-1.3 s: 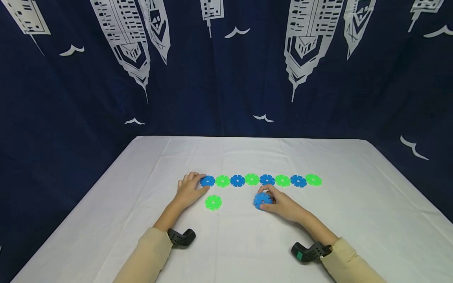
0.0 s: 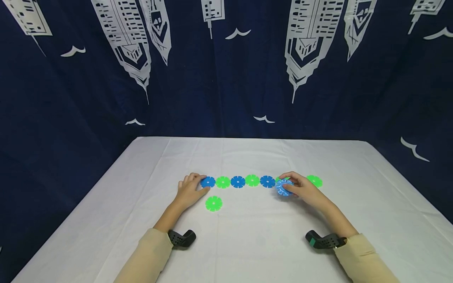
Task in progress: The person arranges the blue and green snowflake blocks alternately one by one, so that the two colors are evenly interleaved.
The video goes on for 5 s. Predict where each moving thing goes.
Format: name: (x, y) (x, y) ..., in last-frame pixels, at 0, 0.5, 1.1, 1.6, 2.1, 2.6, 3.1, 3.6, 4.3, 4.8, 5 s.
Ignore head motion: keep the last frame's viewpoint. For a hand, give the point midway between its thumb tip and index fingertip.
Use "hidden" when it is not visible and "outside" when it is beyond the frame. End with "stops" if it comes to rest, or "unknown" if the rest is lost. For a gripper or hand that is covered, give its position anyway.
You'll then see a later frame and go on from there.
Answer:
blue snowflake block: (285, 187) (302, 180) (317, 177) (327, 177) (331, 178) stops
right hand: (285, 182) (306, 174) (322, 171) (335, 171) (338, 175) (336, 180) (336, 182) (331, 175) (280, 177) (252, 194) (241, 195)

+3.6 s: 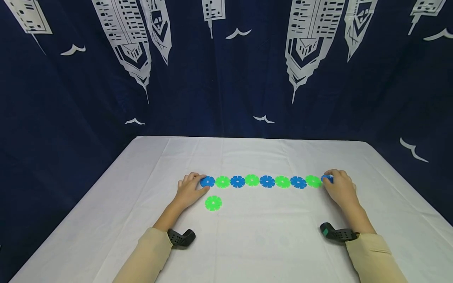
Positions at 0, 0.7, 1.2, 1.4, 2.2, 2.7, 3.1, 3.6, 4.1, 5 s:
green snowflake block: (213, 204) (213, 204) (213, 204) (213, 204) (214, 203) (212, 204) (211, 204) (209, 203) (225, 206) (286, 184)
right hand: (330, 176) (280, 177) (252, 193) (241, 195) (220, 198) (219, 202) (217, 203) (216, 201) (228, 202) (290, 179)

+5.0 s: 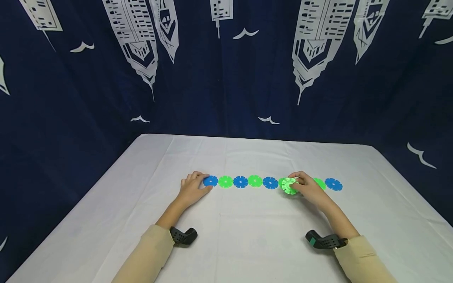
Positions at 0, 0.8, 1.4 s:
green snowflake block: (290, 186) (346, 178) (351, 181)
right hand: (294, 181) (356, 175) (359, 183)

